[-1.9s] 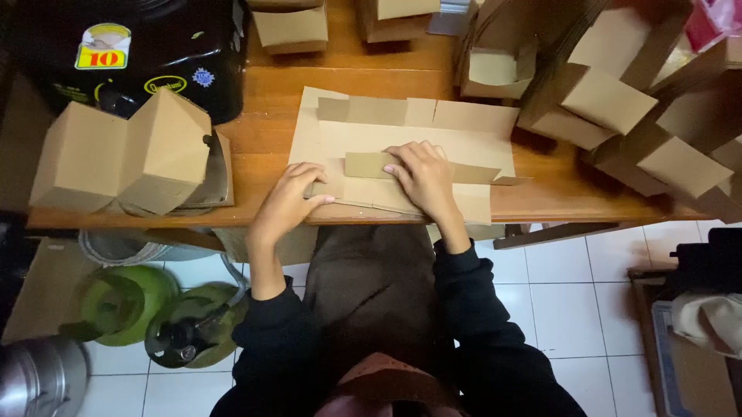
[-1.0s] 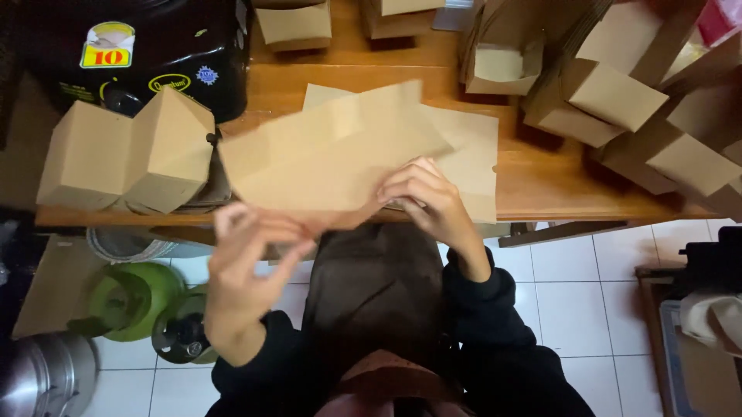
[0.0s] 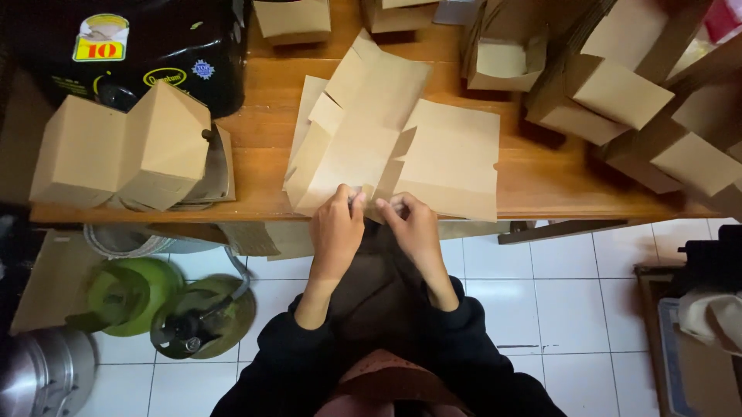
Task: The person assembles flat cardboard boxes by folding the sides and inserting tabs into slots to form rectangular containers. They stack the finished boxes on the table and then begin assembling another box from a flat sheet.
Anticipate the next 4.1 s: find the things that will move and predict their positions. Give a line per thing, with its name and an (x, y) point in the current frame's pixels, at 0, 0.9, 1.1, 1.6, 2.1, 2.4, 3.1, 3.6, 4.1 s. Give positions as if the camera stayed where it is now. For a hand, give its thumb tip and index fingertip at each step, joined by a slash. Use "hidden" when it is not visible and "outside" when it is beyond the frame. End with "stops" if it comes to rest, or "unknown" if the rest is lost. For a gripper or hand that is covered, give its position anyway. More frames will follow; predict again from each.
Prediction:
brown cardboard box blank: (357, 130) (358, 147) (357, 147) (362, 134) (369, 135) (369, 133) (356, 133) stops
left hand: (362, 194)/(354, 206) (363, 223)/(354, 232) (362, 221)/(355, 229) (377, 211)/(374, 214) (348, 217)/(357, 208) (351, 223)/(366, 212) (357, 211)/(355, 216) (356, 209)/(355, 214) (358, 211)/(365, 198)
right hand: (376, 203)/(387, 211) (371, 231)/(381, 247) (371, 228)/(377, 242) (374, 201)/(378, 216) (357, 219)/(363, 217) (367, 214)/(368, 220) (371, 215)/(373, 212) (364, 210)/(365, 208) (368, 211)/(366, 203)

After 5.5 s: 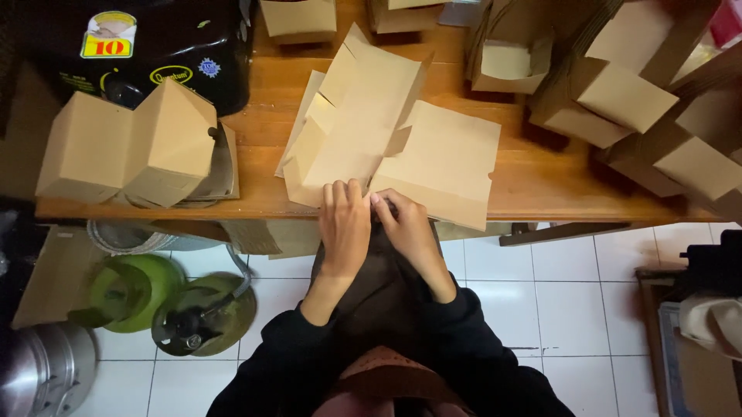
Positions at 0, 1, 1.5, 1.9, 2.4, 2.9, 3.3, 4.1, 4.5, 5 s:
brown cardboard box blank: (354, 118) (363, 117) (374, 140) (375, 152) (375, 136) (358, 167) (353, 162) stops
left hand: (370, 194)/(357, 196) (387, 197)/(381, 206) (366, 229)/(356, 228) (442, 224)/(450, 225) (463, 169)/(473, 167) (447, 137)/(458, 128) (442, 140)/(443, 140) (440, 148)/(445, 144) (439, 147)/(450, 141) (435, 143)/(449, 131)
right hand: (374, 196)/(369, 205) (393, 193)/(393, 180) (427, 197)/(418, 183) (499, 164)/(481, 162) (449, 192)/(456, 178) (456, 176)/(459, 177) (452, 159)/(451, 167) (448, 150)/(445, 160) (448, 153)/(446, 158) (446, 144)/(447, 146)

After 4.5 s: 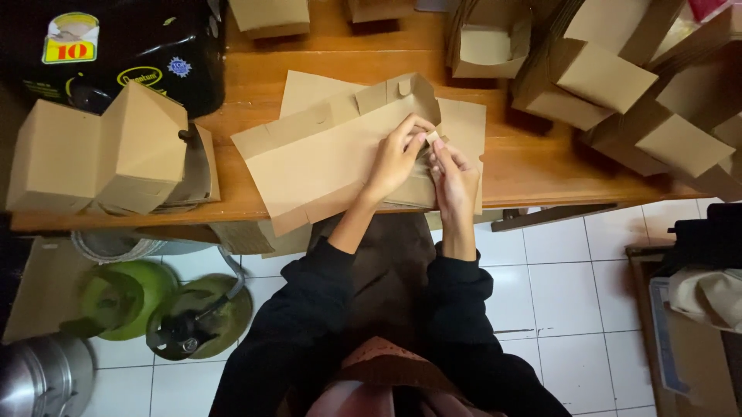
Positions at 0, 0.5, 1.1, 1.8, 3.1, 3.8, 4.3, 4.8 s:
brown cardboard box blank: (340, 153) (339, 154) (337, 157) (331, 153) (365, 128) (364, 119) (340, 114) (339, 125)
left hand: (425, 135)/(436, 128) (421, 131)/(434, 118) (421, 136)/(442, 129) (414, 147)/(427, 132) (383, 154)/(384, 157) (374, 166)/(375, 158) (371, 137)/(354, 117) (387, 147)/(379, 129)
right hand: (434, 141)/(433, 146) (432, 131)/(433, 133) (433, 139)/(434, 138) (441, 146)/(449, 120) (394, 149)/(408, 141) (374, 152)/(406, 123) (386, 159)/(408, 137) (393, 149)/(393, 158)

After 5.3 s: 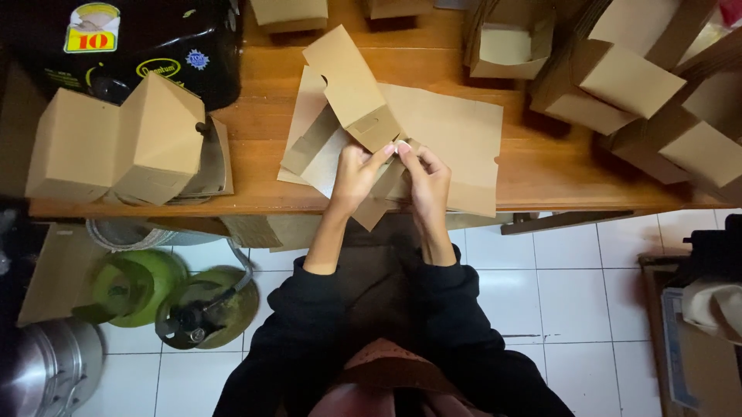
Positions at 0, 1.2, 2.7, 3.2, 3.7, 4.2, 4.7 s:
brown cardboard box blank: (350, 123) (352, 122) (362, 121) (377, 137) (382, 148) (391, 172) (402, 154)
left hand: (394, 147)/(390, 136) (387, 151)/(381, 133) (409, 153)/(396, 136) (401, 164)/(406, 148) (392, 173)/(401, 151) (370, 160)/(367, 176) (370, 168)/(395, 150)
right hand: (398, 143)/(399, 153) (401, 152)/(403, 151) (402, 144)/(404, 140) (426, 163)/(422, 139) (430, 164)/(432, 150) (454, 127)/(445, 110) (442, 145)/(446, 121)

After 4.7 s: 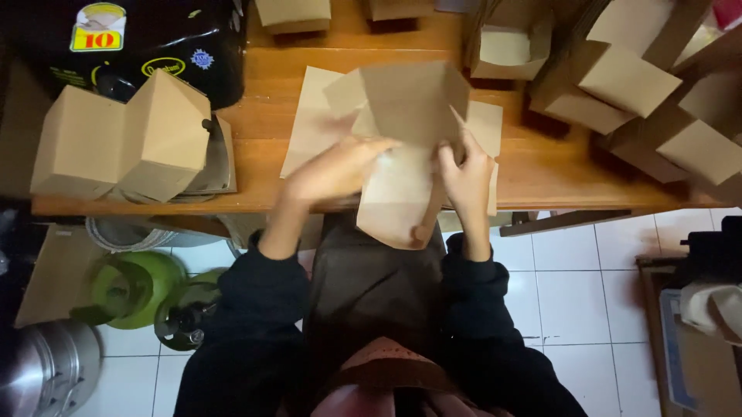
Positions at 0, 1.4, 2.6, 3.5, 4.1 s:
brown cardboard box blank: (403, 151) (386, 118) (369, 106) stops
left hand: (371, 163)/(396, 146) (399, 156)/(383, 161) (395, 143)/(392, 141) (400, 146)/(393, 147) (394, 142)/(393, 139)
right hand: (443, 141)/(446, 118) (429, 135)/(440, 130) (413, 141)/(413, 137) (410, 142)/(412, 142) (407, 147)/(407, 145)

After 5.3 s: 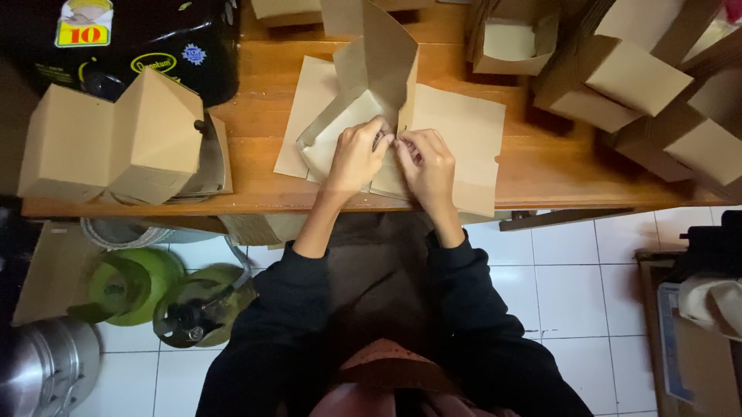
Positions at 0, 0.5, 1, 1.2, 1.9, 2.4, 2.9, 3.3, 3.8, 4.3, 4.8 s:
brown cardboard box blank: (365, 98) (362, 95) (360, 94) (362, 95) (372, 99) (380, 100) (385, 106) (373, 105) (359, 105) (363, 108) (367, 108)
left hand: (392, 136)/(389, 136) (388, 133)/(386, 133) (386, 134)/(385, 131) (388, 138)/(385, 133) (386, 142)/(386, 140) (397, 166)/(395, 147) (386, 95)/(398, 70) (365, 90)/(368, 90) (385, 135)/(393, 133) (387, 132)/(389, 126) (383, 121)/(384, 114)
right hand: (399, 141)/(398, 137) (396, 141)/(397, 137) (387, 138)/(389, 135) (397, 140)/(403, 121) (395, 139)/(414, 124) (394, 129)/(433, 100) (383, 137)/(423, 110) (383, 138)/(417, 111) (385, 133)/(424, 126) (405, 130)/(414, 127) (406, 127)/(410, 125)

